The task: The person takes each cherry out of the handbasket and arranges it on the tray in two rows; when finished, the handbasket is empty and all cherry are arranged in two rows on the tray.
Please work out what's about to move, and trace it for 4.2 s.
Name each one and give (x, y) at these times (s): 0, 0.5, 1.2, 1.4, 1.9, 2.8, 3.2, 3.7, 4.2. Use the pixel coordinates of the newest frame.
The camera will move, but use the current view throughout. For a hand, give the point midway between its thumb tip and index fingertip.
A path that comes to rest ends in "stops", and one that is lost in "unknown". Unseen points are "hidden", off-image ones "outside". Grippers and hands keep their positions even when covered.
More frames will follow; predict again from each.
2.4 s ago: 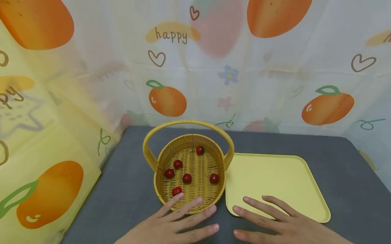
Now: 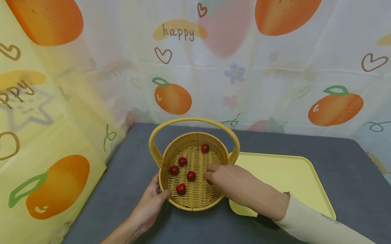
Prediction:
dark red cherry: (210, 181) (251, 193) (248, 165) (244, 164) stops
right hand: (209, 184) (244, 198) (242, 170) (239, 168) (236, 167) (243, 156) (229, 167) (182, 179) (175, 192)

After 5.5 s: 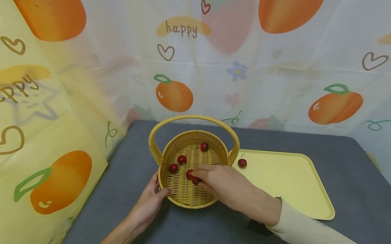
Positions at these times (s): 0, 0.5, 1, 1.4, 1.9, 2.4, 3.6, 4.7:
red cherry with dark patch: (196, 180) (250, 176) (268, 165) (266, 163) stops
right hand: (193, 181) (244, 179) (262, 169) (261, 166) (260, 165) (259, 165) (236, 174) (188, 177)

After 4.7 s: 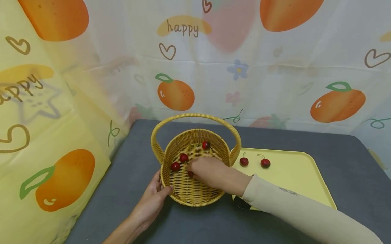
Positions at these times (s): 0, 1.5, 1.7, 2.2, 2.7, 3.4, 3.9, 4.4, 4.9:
dark red cherry: (191, 174) (263, 172) (280, 166) (292, 163) (286, 164) stops
right hand: (190, 176) (260, 175) (275, 169) (285, 168) (280, 168) (278, 167) (279, 168) (266, 162) (195, 171)

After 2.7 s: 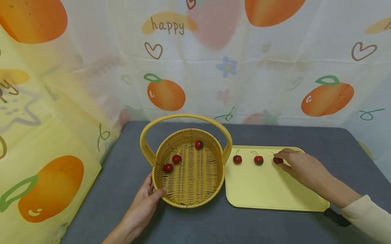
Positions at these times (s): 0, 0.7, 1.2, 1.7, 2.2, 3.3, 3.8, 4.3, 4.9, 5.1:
dark red cherry: (168, 168) (168, 168) (168, 168) (168, 168) (168, 168) (165, 168) (165, 169) (178, 177) (236, 188) (243, 185)
right hand: (273, 165) (270, 163) (272, 164) (257, 159) (185, 172) (163, 170) (163, 169) (177, 181) (234, 192) (240, 188)

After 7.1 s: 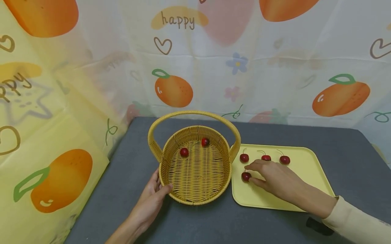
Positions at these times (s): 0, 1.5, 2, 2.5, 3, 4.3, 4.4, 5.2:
dark red cherry: (184, 152) hidden hidden (178, 155) (193, 177) (273, 180) (272, 181) (268, 179)
right hand: (244, 175) (174, 149) (177, 152) (176, 156) (190, 179) (268, 182) (267, 183) (263, 182)

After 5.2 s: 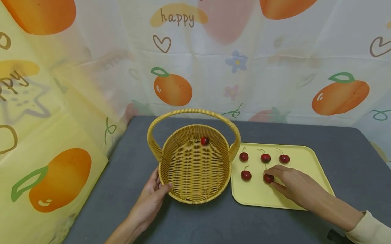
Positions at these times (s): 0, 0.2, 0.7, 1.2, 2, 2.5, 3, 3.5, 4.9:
red cherry with dark patch: (205, 141) (205, 141) (205, 141) (205, 141) (205, 141) hidden hidden hidden (294, 172)
right hand: (264, 180) (264, 180) (265, 180) (265, 180) (244, 171) (187, 152) (193, 146) (197, 146) (287, 177)

